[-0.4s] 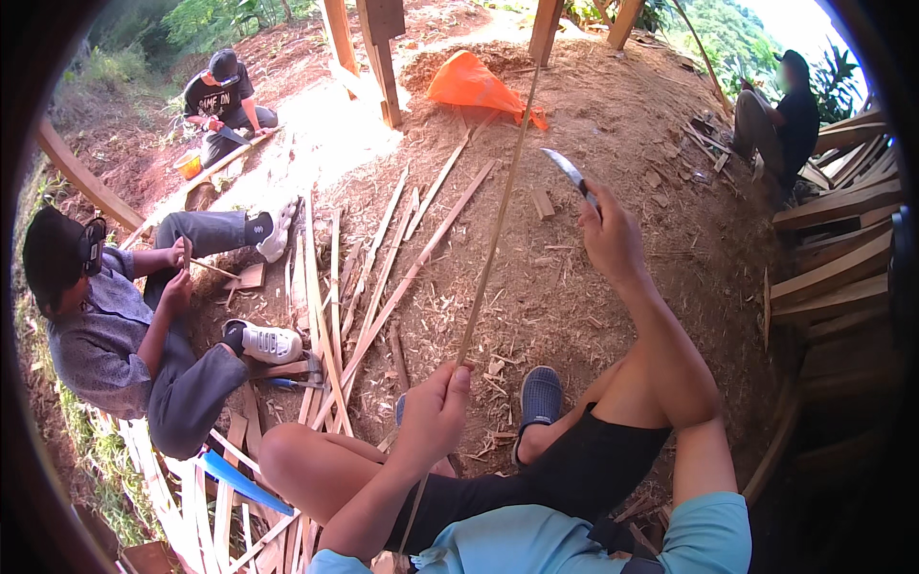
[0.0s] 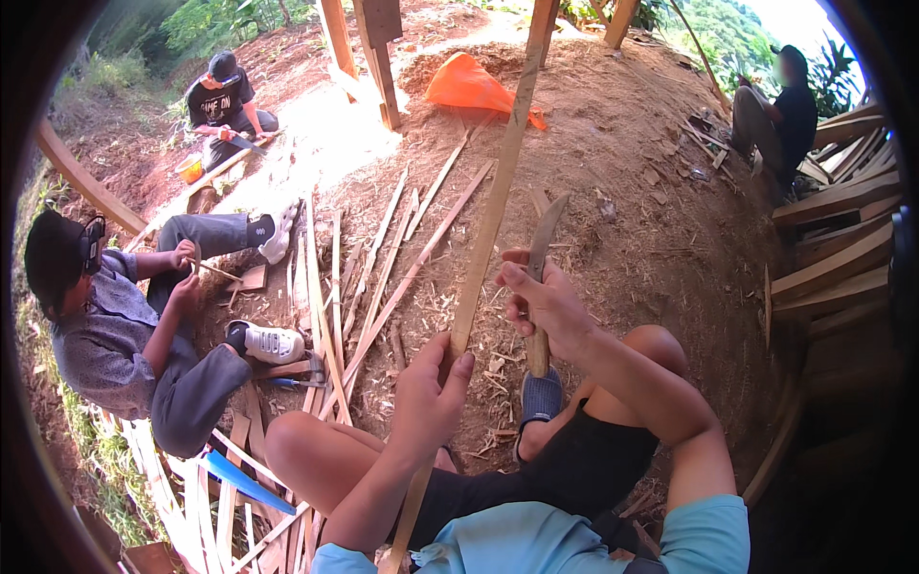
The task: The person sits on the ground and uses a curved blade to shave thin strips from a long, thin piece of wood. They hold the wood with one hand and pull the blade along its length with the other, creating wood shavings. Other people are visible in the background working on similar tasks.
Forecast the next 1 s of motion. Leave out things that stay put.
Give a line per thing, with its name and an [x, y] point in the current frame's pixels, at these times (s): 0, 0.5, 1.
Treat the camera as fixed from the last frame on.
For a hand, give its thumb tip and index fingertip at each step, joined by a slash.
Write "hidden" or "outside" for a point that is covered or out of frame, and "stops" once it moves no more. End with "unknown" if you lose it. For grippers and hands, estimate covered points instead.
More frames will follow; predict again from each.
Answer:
long thin wooden strip: [471, 290] [489, 294] [465, 321]
left hand: [465, 355]/[461, 345] [369, 322]/[389, 351] [472, 340]/[475, 325]
right hand: [508, 265]/[507, 261] [500, 276]/[508, 260] [522, 280]/[511, 270]

